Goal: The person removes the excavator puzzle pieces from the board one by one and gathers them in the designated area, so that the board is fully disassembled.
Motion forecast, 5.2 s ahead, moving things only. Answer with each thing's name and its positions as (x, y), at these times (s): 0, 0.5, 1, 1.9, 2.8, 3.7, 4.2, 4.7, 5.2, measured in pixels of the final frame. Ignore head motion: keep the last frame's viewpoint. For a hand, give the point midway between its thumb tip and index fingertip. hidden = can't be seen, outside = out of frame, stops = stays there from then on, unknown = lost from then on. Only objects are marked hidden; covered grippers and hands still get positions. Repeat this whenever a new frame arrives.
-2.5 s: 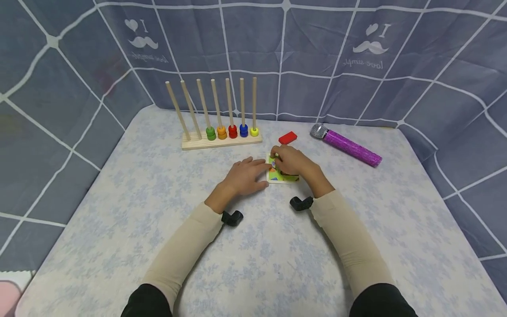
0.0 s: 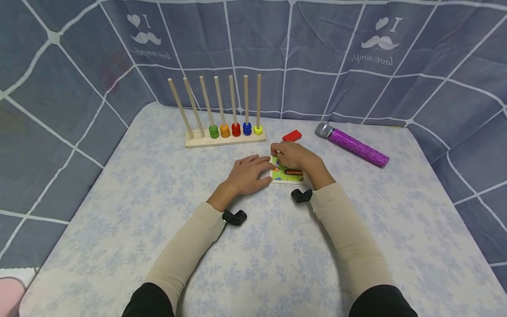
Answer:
green corner puzzle piece: (275, 160) (275, 160) (274, 160) (278, 155) (283, 156) (321, 166) stops
right hand: (272, 156) (273, 156) (272, 156) (274, 157) (276, 157) (322, 163) (322, 164) (318, 154) (281, 160)

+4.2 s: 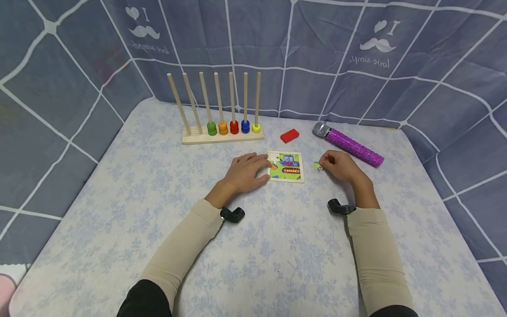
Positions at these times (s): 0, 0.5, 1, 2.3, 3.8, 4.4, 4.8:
green and blue edge puzzle piece: (286, 159) (286, 159) (283, 158) (285, 157) (293, 150) (337, 158) (335, 160)
right hand: (319, 163) (315, 153) (279, 159) (282, 157) (297, 149) (341, 158) (339, 162)

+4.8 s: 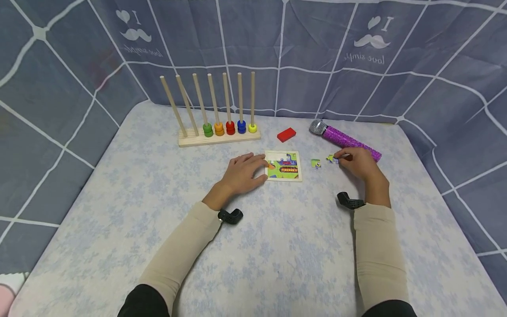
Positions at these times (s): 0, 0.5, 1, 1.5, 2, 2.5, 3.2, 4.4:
green and blue corner puzzle piece: (293, 158) (293, 158) (293, 158) (291, 156) (292, 156) (292, 157) (292, 157) (340, 164)
right hand: (336, 160) (336, 162) (328, 154) (284, 156) (285, 160) (286, 163) (286, 157) (339, 164)

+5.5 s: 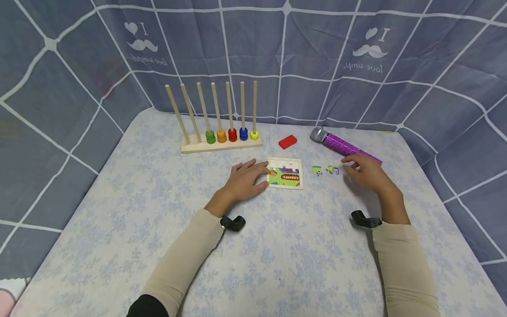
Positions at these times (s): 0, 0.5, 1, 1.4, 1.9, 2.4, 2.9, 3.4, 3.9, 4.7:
green and orange edge puzzle piece: (273, 173) (273, 173) (272, 172) (275, 171) (275, 171) (275, 172) (275, 172) (276, 171) (285, 167) (320, 185)
right hand: (342, 166) (288, 167) (268, 174) (270, 173) (269, 173) (271, 172) (272, 171) (272, 171) (286, 166) (322, 186)

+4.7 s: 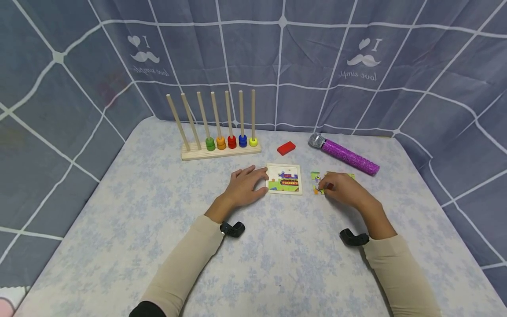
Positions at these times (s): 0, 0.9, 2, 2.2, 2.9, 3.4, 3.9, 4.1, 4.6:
blue and red center puzzle piece: (284, 178) (284, 178) (283, 178) (283, 178) (284, 177) (283, 176) (284, 175) (289, 171) (324, 171)
right hand: (320, 190) (321, 190) (280, 178) (279, 178) (280, 177) (279, 175) (282, 175) (285, 170) (325, 172)

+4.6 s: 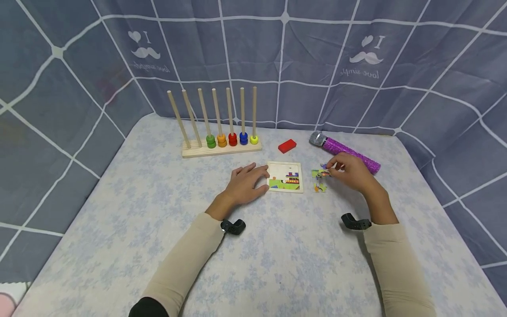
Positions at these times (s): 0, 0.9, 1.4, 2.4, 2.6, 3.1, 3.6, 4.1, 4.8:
blue and red center puzzle piece: (326, 169) (336, 187) (335, 187) hidden hidden hidden hidden hidden hidden
right hand: (327, 170) (337, 186) (336, 180) (293, 178) stops

